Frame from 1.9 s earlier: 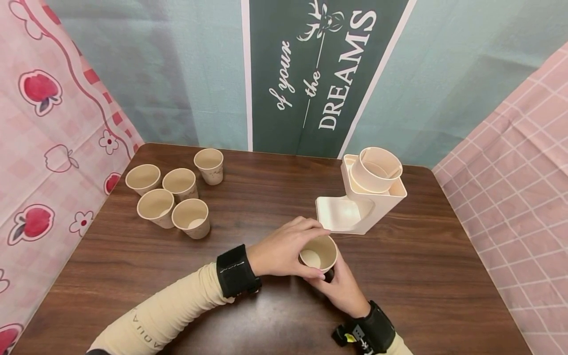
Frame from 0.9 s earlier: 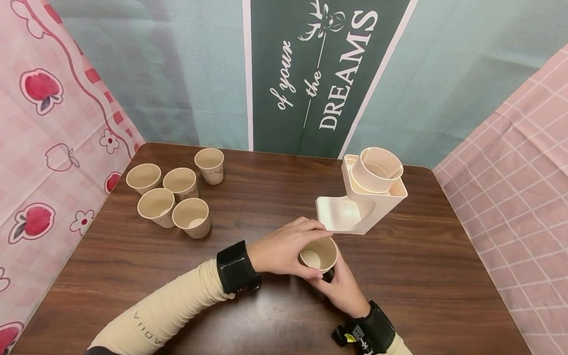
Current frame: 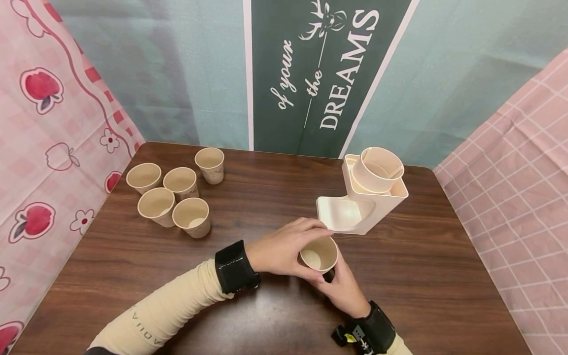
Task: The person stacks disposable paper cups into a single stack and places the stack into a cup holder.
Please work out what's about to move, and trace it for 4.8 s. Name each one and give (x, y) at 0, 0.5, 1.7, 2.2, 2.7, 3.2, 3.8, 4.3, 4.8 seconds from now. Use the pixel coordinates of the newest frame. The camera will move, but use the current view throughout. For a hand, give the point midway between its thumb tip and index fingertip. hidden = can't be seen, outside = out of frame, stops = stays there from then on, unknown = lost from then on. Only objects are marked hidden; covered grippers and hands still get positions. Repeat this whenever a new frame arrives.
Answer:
beige paper cup: (158, 208) (158, 208) (158, 208) (158, 208) (159, 207) (158, 208) (158, 207) (153, 211) (137, 209)
left hand: (336, 257) (319, 233) (181, 200) (149, 196) (154, 202) (156, 201) (158, 202) (152, 205) (134, 202)

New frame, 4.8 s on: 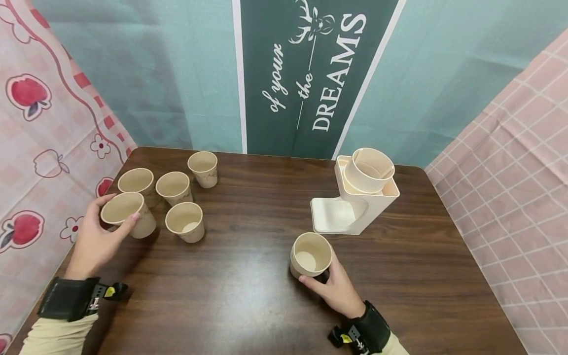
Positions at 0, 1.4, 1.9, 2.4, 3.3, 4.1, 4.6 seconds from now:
beige paper cup: (128, 214) (168, 201) (215, 202) (285, 209) (321, 240) (315, 248) (315, 251)
left hand: (126, 208) (171, 194) (222, 199) (295, 207) (332, 238) (326, 248) (326, 251)

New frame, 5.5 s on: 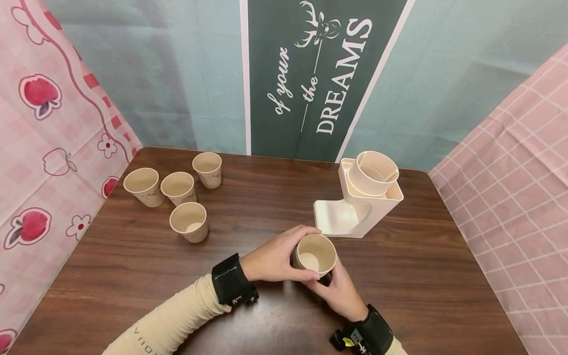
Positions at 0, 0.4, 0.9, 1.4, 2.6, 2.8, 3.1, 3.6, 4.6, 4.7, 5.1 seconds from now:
left hand: (326, 257) (327, 256) (326, 255) (320, 243) (246, 206) (223, 203) (196, 208) (190, 215) stops

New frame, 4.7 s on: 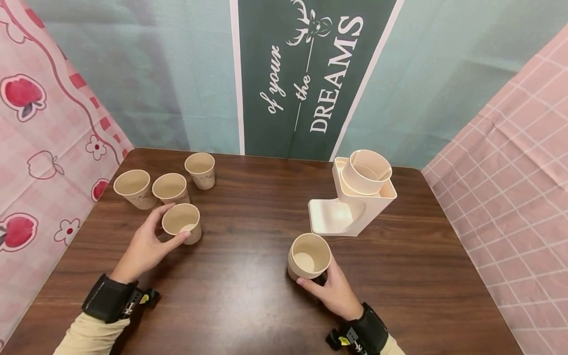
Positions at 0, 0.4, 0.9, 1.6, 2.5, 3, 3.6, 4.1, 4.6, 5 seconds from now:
beige paper cup: (183, 224) (183, 224) (185, 224) (192, 224) (245, 216) (281, 214) (313, 229) (318, 239) (316, 245) (316, 248)
left hand: (182, 220) (183, 221) (185, 222) (192, 220) (250, 214) (286, 213) (320, 228) (326, 238) (325, 243) (324, 246)

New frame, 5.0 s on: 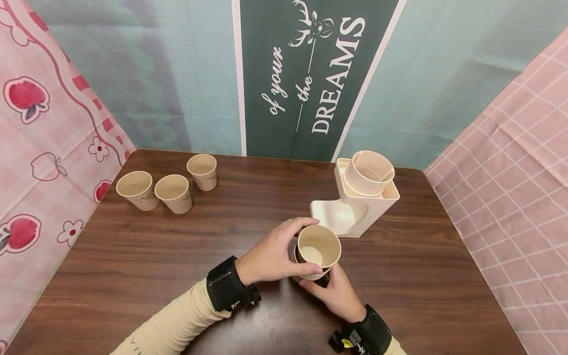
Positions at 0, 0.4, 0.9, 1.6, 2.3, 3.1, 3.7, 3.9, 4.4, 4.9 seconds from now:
left hand: (326, 248) (326, 251) (323, 254) (321, 256) (321, 254) (278, 220) (186, 168) (152, 153) (130, 159) (130, 173)

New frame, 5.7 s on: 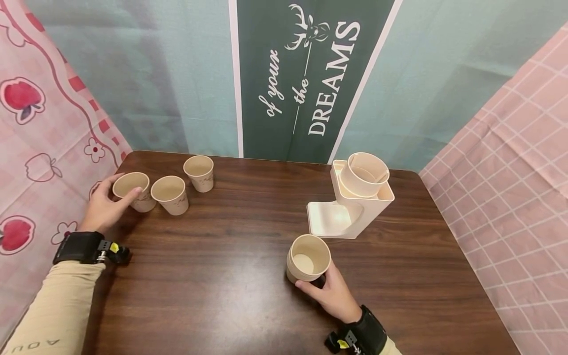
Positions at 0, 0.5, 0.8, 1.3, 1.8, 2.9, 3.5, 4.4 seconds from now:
beige paper cup: (134, 191) (134, 190) (129, 190) (116, 181) (120, 169) (213, 191) (273, 213) (315, 239)
left hand: (132, 183) (132, 184) (126, 183) (113, 174) (118, 162) (221, 182) (283, 209) (326, 238)

